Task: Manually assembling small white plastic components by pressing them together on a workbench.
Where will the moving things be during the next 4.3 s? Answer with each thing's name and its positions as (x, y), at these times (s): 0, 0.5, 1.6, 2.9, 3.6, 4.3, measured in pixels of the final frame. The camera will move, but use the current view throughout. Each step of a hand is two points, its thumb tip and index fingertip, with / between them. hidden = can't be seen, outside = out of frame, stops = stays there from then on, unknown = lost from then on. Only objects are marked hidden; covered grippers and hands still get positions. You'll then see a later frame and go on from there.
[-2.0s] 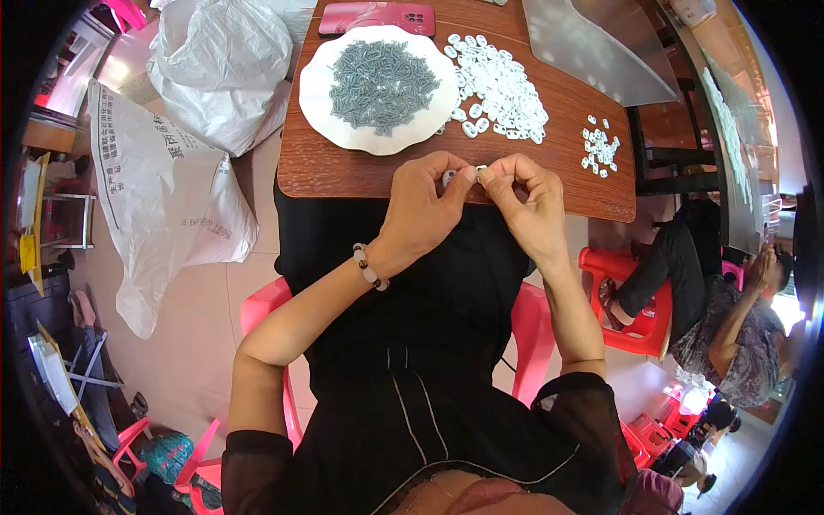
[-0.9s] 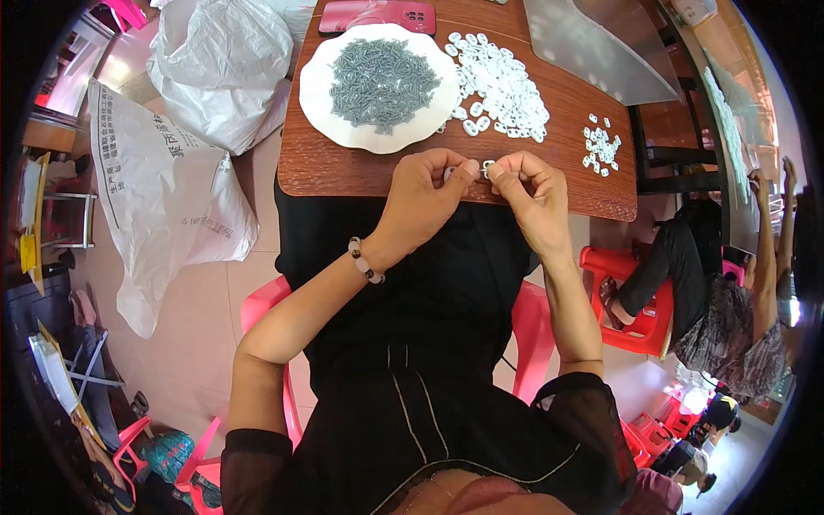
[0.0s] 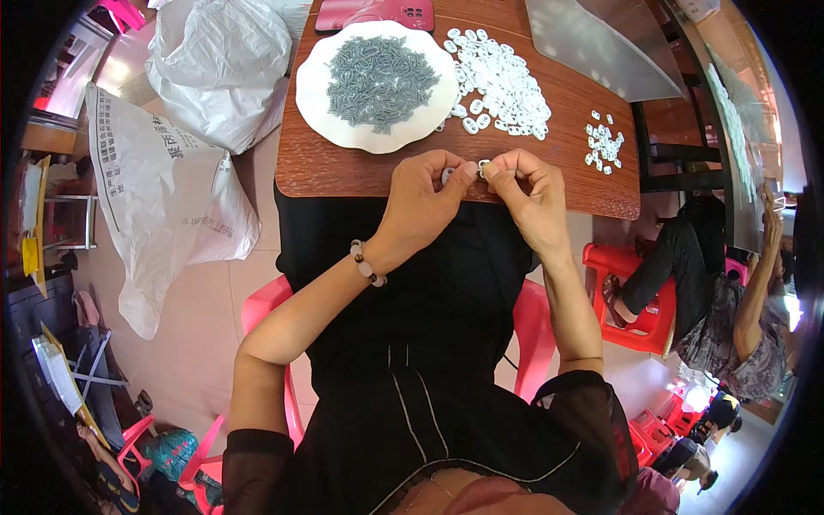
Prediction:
white oval plastic cord-lock shell: (447, 175) (449, 174) (479, 168) (488, 176) (496, 200) (500, 204)
small white plastic insert: (483, 166) (489, 162) (508, 170) (500, 175) (507, 203) (507, 208)
left hand: (473, 168)/(467, 179) (473, 167)/(474, 177) (472, 162)/(484, 160) (480, 171)/(486, 169) (488, 181)/(490, 200) (495, 195)/(493, 210)
right hand: (488, 168)/(490, 177) (495, 164)/(492, 172) (515, 172)/(510, 179) (499, 184)/(502, 186) (496, 220)/(489, 176) (490, 224)/(492, 186)

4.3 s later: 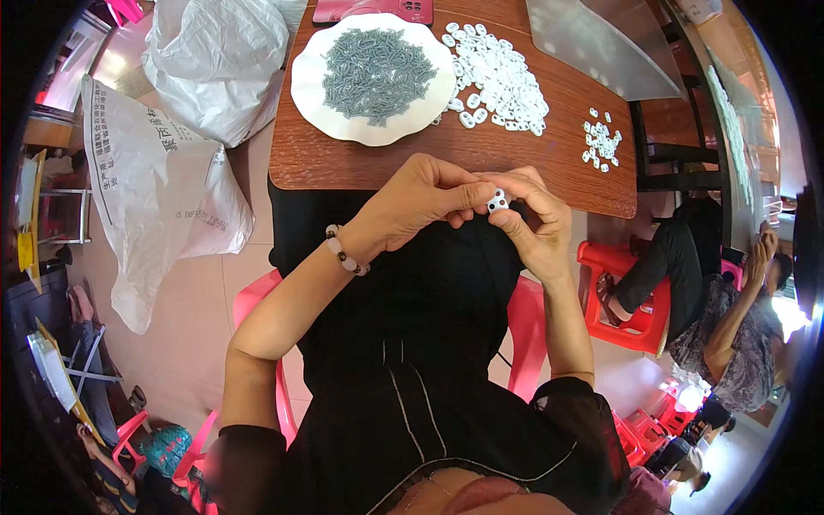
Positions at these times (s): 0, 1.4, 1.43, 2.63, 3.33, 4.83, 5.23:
left hand: (491, 190)/(489, 205) (495, 208)/(483, 223) (495, 208)/(483, 223) (497, 212)/(488, 224) (487, 183)/(486, 202) (488, 189)/(490, 200) (489, 186)/(491, 198)
right hand: (486, 219)/(488, 180) (483, 229)/(483, 193) (483, 229)/(483, 193) (485, 221)/(488, 199) (491, 206)/(487, 169) (502, 194)/(483, 175) (510, 196)/(484, 174)

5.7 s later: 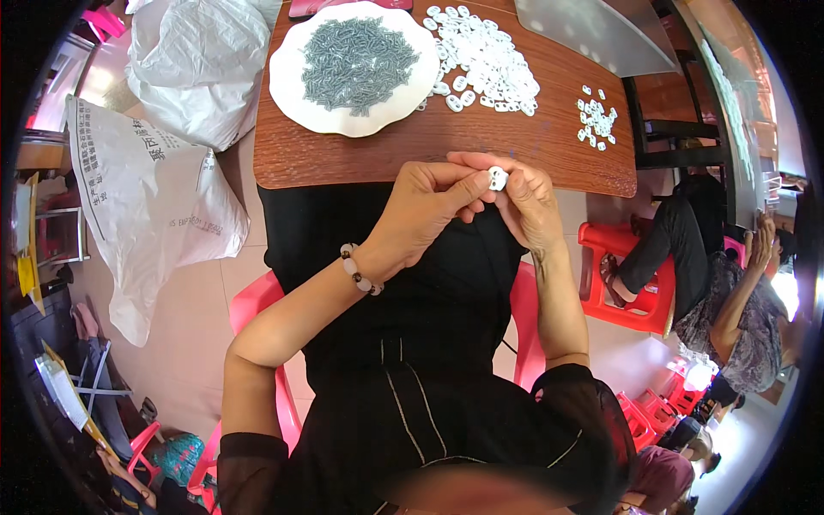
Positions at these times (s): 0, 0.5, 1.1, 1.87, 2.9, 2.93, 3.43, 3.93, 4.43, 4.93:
white oval plastic cord-lock shell: (497, 178) (499, 181) (493, 186) (493, 179) (489, 180) (489, 179) (494, 177) (491, 174) (483, 166) (487, 168)
left hand: (487, 177)/(493, 189) (488, 183)/(497, 193) (485, 188)/(489, 196) (484, 177)/(491, 190) (482, 185)/(486, 192) (482, 183)/(487, 190) (481, 179)/(490, 189) (478, 173)/(486, 183) (474, 168)/(485, 175) (480, 176)/(487, 174)
right hand: (524, 168)/(467, 161) (526, 171)/(474, 170) (517, 171)/(475, 180) (521, 165)/(466, 162) (510, 171)/(468, 168) (511, 170)/(467, 167) (518, 167)/(472, 162) (516, 168)/(483, 156) (493, 181)/(498, 156) (498, 175)/(499, 157)

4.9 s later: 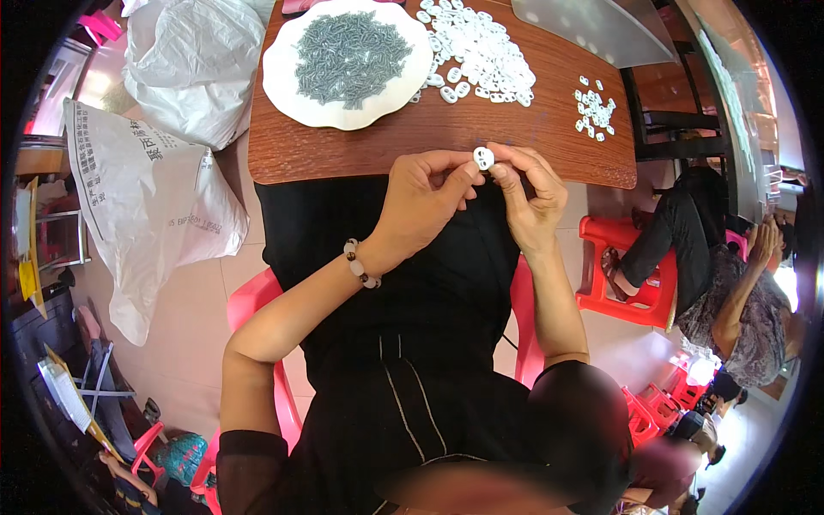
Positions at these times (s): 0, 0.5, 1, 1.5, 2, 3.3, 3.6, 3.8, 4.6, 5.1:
white oval plastic cord-lock shell: (483, 158) (480, 162) (478, 165) (478, 169) (477, 168) (479, 161) (479, 159) (480, 158) outside hidden
right hand: (494, 165)/(495, 148) (493, 166)/(494, 152) (491, 166)/(491, 152) (490, 168)/(486, 155) (491, 167)/(485, 153) (493, 165)/(490, 144) (486, 170)/(489, 142) (482, 172)/(488, 143) outside (560, 28)/(558, 22)

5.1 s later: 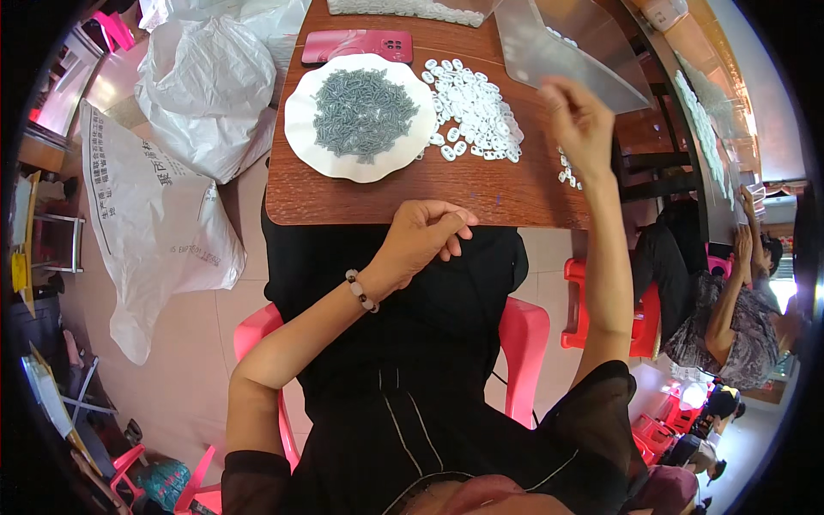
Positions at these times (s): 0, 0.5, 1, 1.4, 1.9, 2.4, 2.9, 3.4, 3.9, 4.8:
white two-hole plastic piece: hidden (475, 150) (478, 149) (481, 145) (471, 187) (460, 197) hidden hidden hidden hidden
left hand: (464, 214)/(474, 223) (465, 215)/(475, 223) (465, 215)/(475, 223) (466, 216)/(476, 222) (462, 197)/(463, 196) (457, 195)/(460, 202) (464, 211)/(472, 221) (363, 134)/(360, 115) (351, 126)/(348, 122) (362, 103)/(366, 105)
right hand: (547, 92)/(546, 85) (483, 155)/(480, 143) (482, 153)/(484, 146) (489, 139)/(491, 136) (477, 174)/(473, 183) (468, 198)/(466, 193) (475, 204)/(478, 201) (483, 193)/(481, 200) (481, 191)/(479, 196) (442, 155)/(436, 155)

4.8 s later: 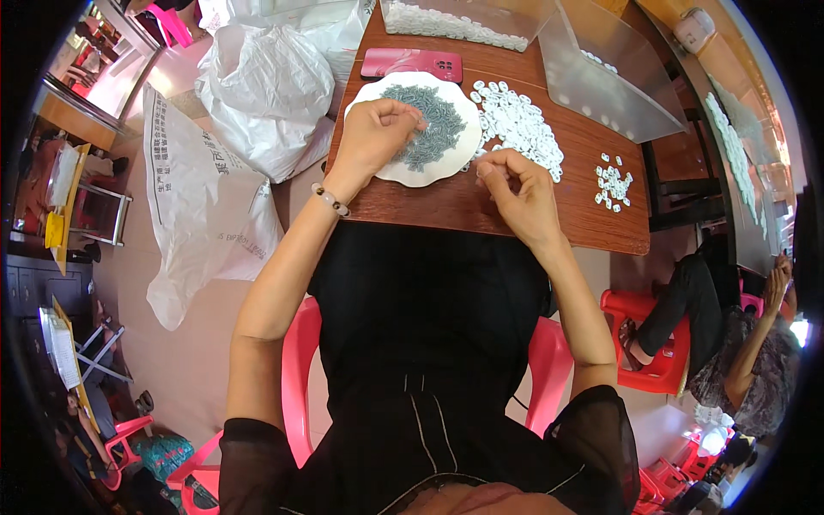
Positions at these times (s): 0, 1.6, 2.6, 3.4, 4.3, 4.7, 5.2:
white two-hole plastic piece: hidden (460, 137) (505, 218) (515, 207) (515, 228) stops
tiny grey metal spring: (422, 127) (410, 128) hidden hidden (507, 228) stops
left hand: (416, 116)/(419, 118) (419, 131)/(419, 122) (491, 216)/(488, 219) (491, 211)/(490, 219) (502, 226)/(502, 227) stops
right hand: (486, 167)/(481, 167) (442, 140)/(449, 135) (501, 220)/(504, 213) (513, 218)/(516, 203) (515, 233)/(515, 235) (509, 233)/(508, 228) (513, 231)/(508, 231)

